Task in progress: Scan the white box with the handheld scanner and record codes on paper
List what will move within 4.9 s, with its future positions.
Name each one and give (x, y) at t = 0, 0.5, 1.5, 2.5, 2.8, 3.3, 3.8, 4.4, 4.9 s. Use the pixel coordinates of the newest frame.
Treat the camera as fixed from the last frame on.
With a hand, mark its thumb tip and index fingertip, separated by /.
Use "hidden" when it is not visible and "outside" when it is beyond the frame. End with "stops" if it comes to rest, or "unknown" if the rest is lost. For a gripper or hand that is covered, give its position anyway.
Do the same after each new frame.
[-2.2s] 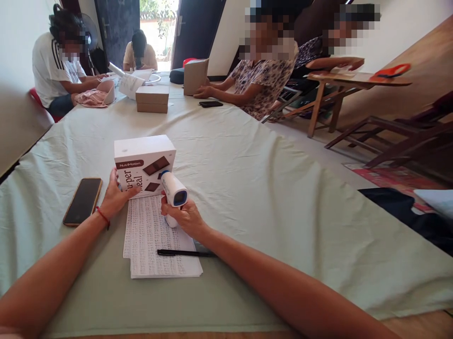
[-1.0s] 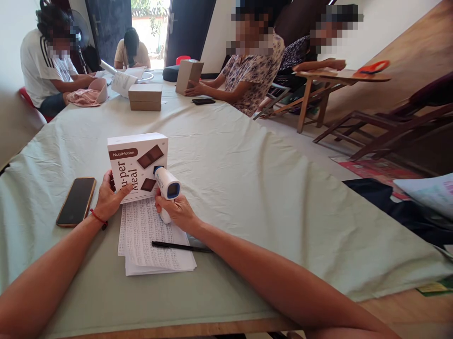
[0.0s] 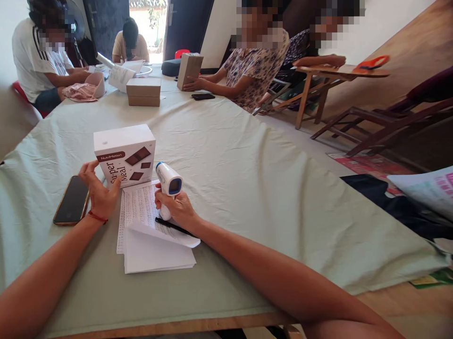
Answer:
white and blue handheld scanner: (167, 187) (172, 184) (191, 194) (209, 193) stops
black pen: (176, 227) (176, 227) (176, 227) (188, 215) (206, 190) (194, 188) stops
left hand: (122, 178)/(106, 167) (169, 241)/(167, 229) (169, 236)/(168, 235) (163, 218)/(168, 214) (170, 231)/(171, 213) (176, 233)/(173, 209) stops
right hand: (156, 194)/(156, 190) (160, 189)/(160, 186) (188, 206)/(188, 198) (196, 194)/(191, 198) (182, 191)/(183, 190) (176, 190)/(177, 194) stops

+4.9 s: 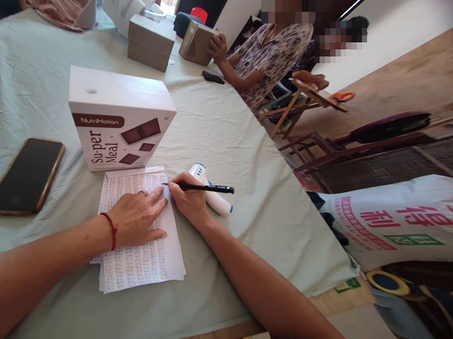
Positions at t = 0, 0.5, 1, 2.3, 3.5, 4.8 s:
white Super Meal box: (121, 121) (121, 121) (121, 121) (121, 121) hidden (149, 169)
white and blue handheld scanner: (211, 194) (211, 194) (211, 194) (211, 194) (211, 194) (200, 180)
black pen: (200, 186) (203, 187) (201, 186) (163, 262) (143, 252) (140, 245)
left hand: (162, 232)/(162, 205) (162, 231)/(162, 204) (162, 232)/(162, 204) (159, 243)/(162, 203) unknown
right hand: (172, 184)/(173, 189) (174, 182)/(174, 188) (174, 184)/(174, 190) (188, 226)/(185, 238) (164, 252)/(165, 264) (203, 189)/(202, 183)

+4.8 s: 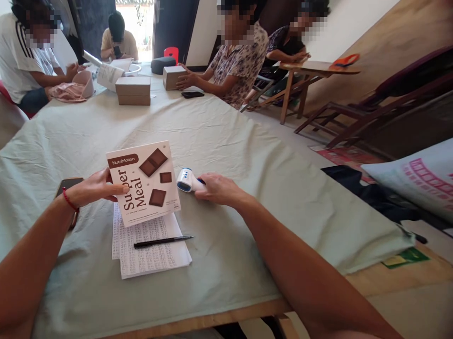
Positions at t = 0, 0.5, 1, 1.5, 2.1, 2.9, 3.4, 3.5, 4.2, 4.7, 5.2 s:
white Super Meal box: (144, 183) (144, 183) (145, 183) (145, 183) (143, 183) (140, 182) (146, 190) (147, 190) (101, 153) (104, 157) (104, 157)
white and blue handheld scanner: (193, 184) (172, 237) (171, 232) (170, 232) (174, 231) (207, 193) (186, 191) (187, 193) (190, 178) stops
black pen: (162, 241) (162, 241) (162, 241) (162, 241) (162, 241) (162, 241) (162, 241) (162, 241) (162, 240) (168, 229) (198, 198)
left hand: (131, 190)/(134, 177) (132, 190)/(133, 178) (133, 190)/(135, 178) (133, 191)/(135, 178) (132, 190)/(135, 177) (132, 192)/(139, 176) (134, 201)/(143, 172) (132, 201)/(143, 172) (101, 173)/(99, 149) (126, 210)/(115, 206) (170, 262)/(168, 218)
right hand: (198, 190)/(198, 186) (159, 244)/(158, 238) (158, 235)/(155, 232) (160, 235)/(157, 233) (159, 235)/(158, 230) (198, 203)/(207, 204) (177, 198)/(182, 194) (177, 199)/(182, 195) (182, 237)/(187, 244) (191, 230)/(192, 235) (166, 199)/(166, 197)

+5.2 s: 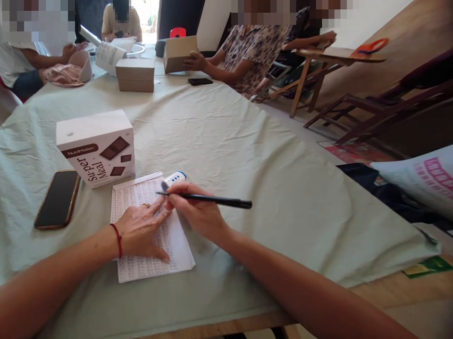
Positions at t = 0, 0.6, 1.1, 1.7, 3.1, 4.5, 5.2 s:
black pen: (207, 199) (196, 184) (193, 185) (192, 186) (194, 186) (196, 185) (160, 229)
left hand: (169, 263)/(168, 215) (172, 265)/(172, 207) (173, 266)/(173, 208) (173, 265)/(173, 207) (174, 262)/(172, 210) (174, 261)/(173, 209) (152, 222)/(166, 209)
right hand: (167, 197)/(168, 195) (172, 184)/(174, 187) (170, 186)/(172, 191) (171, 187)/(173, 192) (173, 187)/(176, 191) (175, 186)/(177, 190) (177, 228)/(178, 237)

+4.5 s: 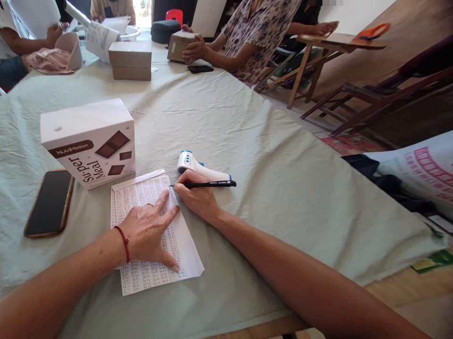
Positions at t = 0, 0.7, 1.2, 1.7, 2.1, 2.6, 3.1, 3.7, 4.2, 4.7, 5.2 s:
white Super Meal box: (91, 143) (91, 143) (91, 143) (88, 140) (124, 168) (124, 170) (125, 171) (126, 171) (127, 171) (125, 170) (121, 167)
white and blue handheld scanner: (201, 170) (201, 170) (201, 170) (201, 170) (201, 170) (189, 167) (167, 222) (156, 238) (158, 237) (175, 250) (208, 264)
black pen: (205, 185) (165, 236) (154, 246) (153, 244) (154, 244) (159, 233) stops
left hand: (181, 268)/(176, 209) (155, 225)/(170, 210) unknown
right hand: (179, 185)/(181, 189) (182, 232)/(184, 241) (169, 232)/(170, 241) (171, 231)/(172, 243) (167, 233)/(168, 240) (194, 176)/(192, 169) (156, 234)/(151, 231) (144, 243)/(148, 239) (145, 241)/(149, 236) (156, 243)/(156, 237) (180, 254)/(185, 253)

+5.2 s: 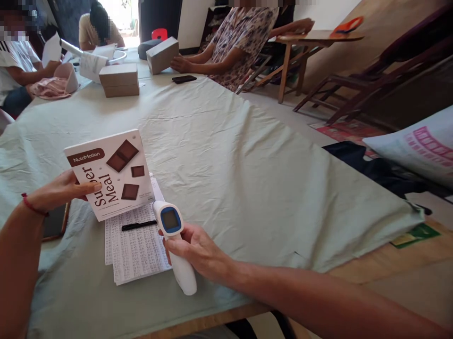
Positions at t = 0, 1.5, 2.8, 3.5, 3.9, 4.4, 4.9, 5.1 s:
white Super Meal box: (112, 175) (97, 161) stops
white and blue handheld scanner: (176, 245) (177, 192) stops
black pen: (144, 224) (151, 224) (185, 180) stops
right hand: (160, 243)/(168, 244) (164, 222)/(165, 226) (159, 186)/(159, 186) (161, 189)/(159, 191) stops

